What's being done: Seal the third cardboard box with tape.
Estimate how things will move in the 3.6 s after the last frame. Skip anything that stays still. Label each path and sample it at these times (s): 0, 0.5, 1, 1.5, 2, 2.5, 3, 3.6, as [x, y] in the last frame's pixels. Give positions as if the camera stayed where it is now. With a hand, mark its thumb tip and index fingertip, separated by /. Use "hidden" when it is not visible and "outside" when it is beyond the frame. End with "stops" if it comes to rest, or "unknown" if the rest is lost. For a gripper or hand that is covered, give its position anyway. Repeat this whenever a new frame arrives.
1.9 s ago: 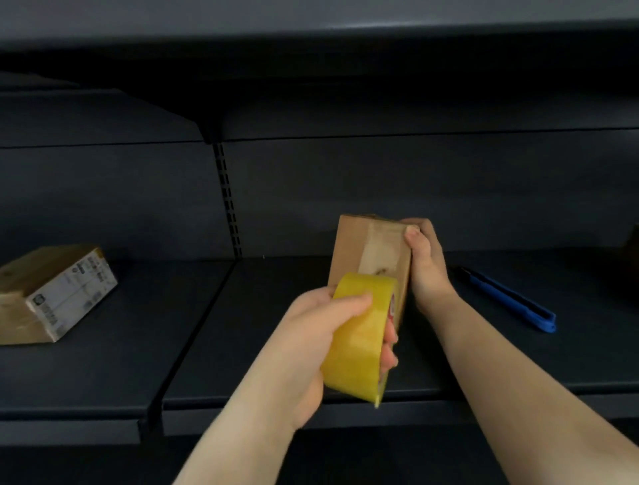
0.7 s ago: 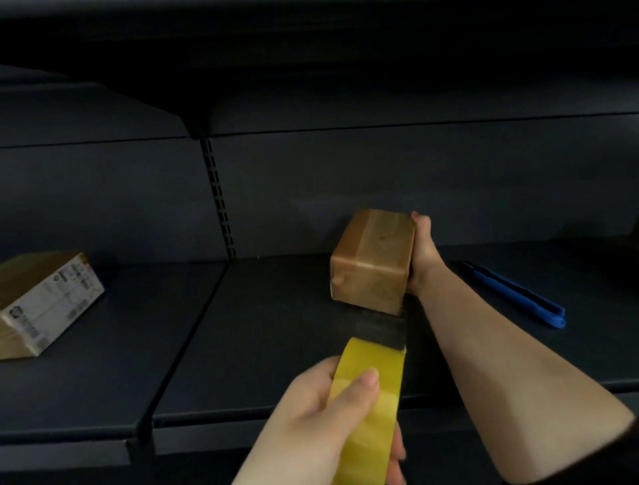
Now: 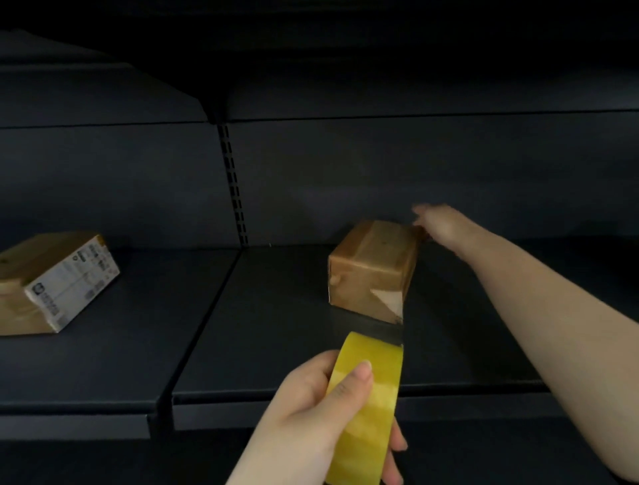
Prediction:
yellow tape roll: [365, 412] [339, 404] [407, 333] [374, 335] [376, 328] [370, 332] [375, 332] [382, 332]
blue utility knife: [533, 287] [533, 287] [533, 287] [533, 287] [533, 287] [533, 287] [503, 239] [471, 272]
small brown cardboard box: [373, 270] [371, 275] [388, 254] [389, 252] [385, 244] stops
left hand: [382, 372]/[404, 376] [344, 383]/[377, 383] [417, 292]/[425, 301] [392, 308]/[388, 236] [408, 274]/[393, 250] [402, 273]/[401, 247] [410, 271]/[404, 243] [396, 268]/[396, 236]
right hand: [410, 205]/[406, 218] [358, 259]/[356, 231] [390, 251]/[367, 225] [388, 253]/[370, 222] [388, 231]/[371, 218] [466, 209]/[467, 200] [506, 258]/[499, 225] [476, 255]/[440, 254]

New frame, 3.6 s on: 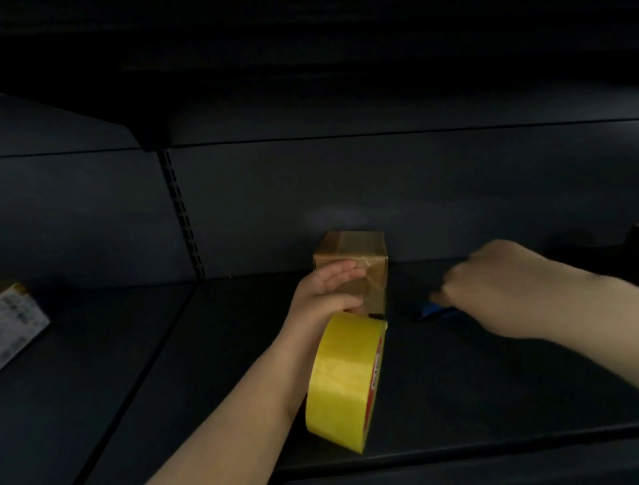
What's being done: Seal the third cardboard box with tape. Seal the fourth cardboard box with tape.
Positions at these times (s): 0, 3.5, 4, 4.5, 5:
yellow tape roll: [346, 381] hidden [528, 326] [557, 324] [591, 326]
blue utility knife: [439, 308] hidden outside outside outside
small brown cardboard box: [351, 270] [309, 310] stops

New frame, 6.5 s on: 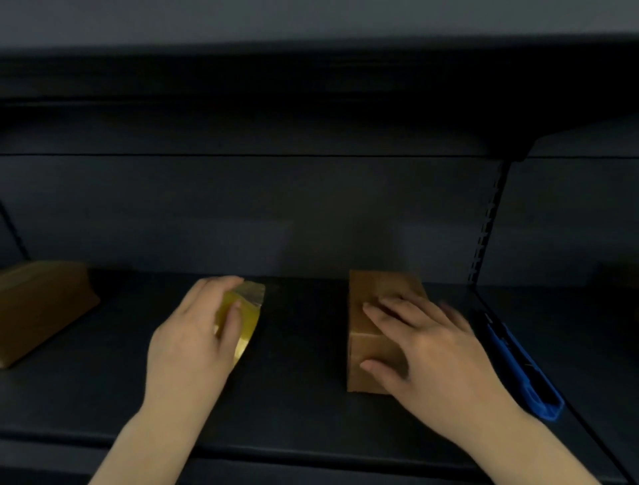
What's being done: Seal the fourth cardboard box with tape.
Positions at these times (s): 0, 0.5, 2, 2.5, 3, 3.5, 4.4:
yellow tape roll: [236, 325] [284, 353] [447, 429] [436, 427] [429, 430] [416, 434] [414, 399]
small cardboard box with a hole: [384, 330] [408, 324] [408, 324] [408, 324] [402, 326] [397, 332] [392, 319]
left hand: [236, 311]/[243, 282] [296, 299]/[322, 264] [489, 409]/[488, 381] [469, 420]/[467, 381] [461, 427]/[460, 387] [448, 426]/[451, 391] [479, 455]/[435, 368]
right hand: [354, 363]/[356, 297] [293, 262]/[298, 253] [375, 248]/[381, 250] [380, 255]/[384, 258] [380, 274]/[386, 278] [348, 277]/[360, 258] [366, 265]/[371, 280]

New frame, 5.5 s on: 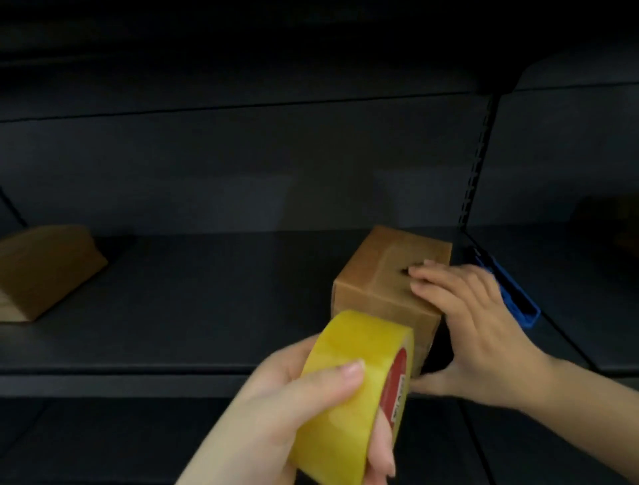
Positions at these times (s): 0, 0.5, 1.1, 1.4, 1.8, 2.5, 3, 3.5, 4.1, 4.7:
yellow tape roll: [355, 397] [369, 350] [387, 297] [388, 293] [392, 325] [353, 352] [345, 384] [328, 343] [338, 285] [375, 304]
small cardboard box with a hole: [392, 290] [394, 284] [400, 210] [387, 212] [376, 235] [360, 257] [376, 286] [364, 272] [354, 195] [372, 219]
left hand: [380, 398]/[411, 383] [401, 341]/[416, 330] [395, 242]/[418, 265] [401, 253]/[420, 260] [397, 279]/[418, 291] [368, 290]/[396, 322] [348, 318]/[385, 347] [347, 325]/[383, 307] [355, 242]/[380, 267] [385, 237]/[410, 269]
right hand: [393, 388]/[402, 278] [396, 328]/[408, 238] [413, 195]/[404, 190] [407, 159]/[389, 185] [386, 183]/[371, 221] [391, 321]/[371, 245] [388, 387]/[389, 280] [390, 334]/[388, 230] [382, 205]/[379, 196] [392, 168]/[371, 206]

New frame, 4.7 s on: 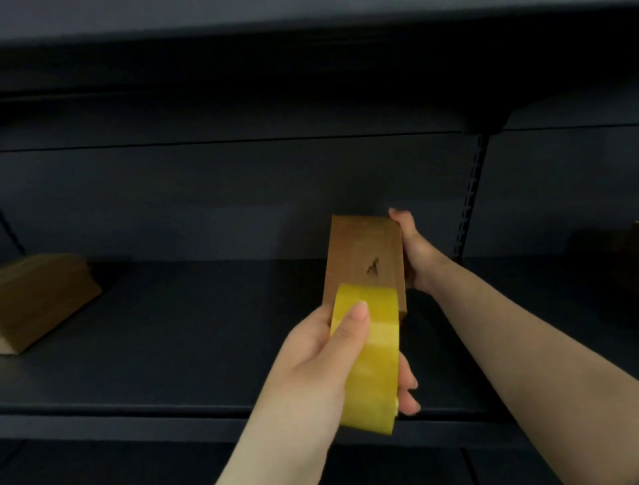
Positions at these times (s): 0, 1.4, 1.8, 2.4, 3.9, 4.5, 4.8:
yellow tape roll: [366, 357] [353, 335] [355, 329] [363, 319] [372, 331] stops
blue utility knife: hidden hidden hidden hidden [480, 281] [396, 257] [424, 289]
small cardboard box with a hole: [365, 265] [351, 277] [351, 274] [352, 270] [354, 255] [352, 252] [346, 251]
left hand: [376, 290]/[403, 318] [364, 309]/[330, 276] [369, 315]/[343, 258] [377, 307]/[359, 280] [378, 283]/[370, 255] [379, 283]/[370, 256] [379, 288]/[365, 253]
right hand: [387, 204]/[367, 239] [324, 247]/[343, 227] [326, 245]/[344, 226] [331, 240]/[348, 223] [472, 301]/[483, 278] [405, 261]/[379, 239] [421, 281]/[398, 278]

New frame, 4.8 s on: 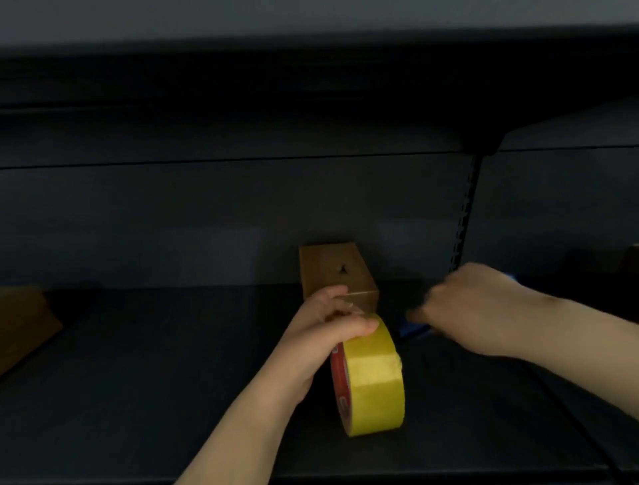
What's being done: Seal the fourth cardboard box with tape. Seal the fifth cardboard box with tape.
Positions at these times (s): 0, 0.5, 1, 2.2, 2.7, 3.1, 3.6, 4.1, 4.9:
yellow tape roll: [368, 376] [365, 374] [341, 403] [235, 353] [365, 346] [465, 340] [585, 334] outside outside
blue utility knife: [424, 326] [462, 337] [490, 315] [467, 330] outside outside outside outside outside
small cardboard box with a hole: [337, 280] [336, 283] [339, 301] [347, 331] stops
left hand: [376, 329]/[358, 284] [371, 326]/[357, 282] [355, 366]/[349, 300] [269, 431]/[232, 308] unknown
right hand: [419, 314]/[394, 310] [426, 316]/[411, 294] [337, 311]/[318, 270] [491, 333]/[465, 308] outside outside outside outside outside

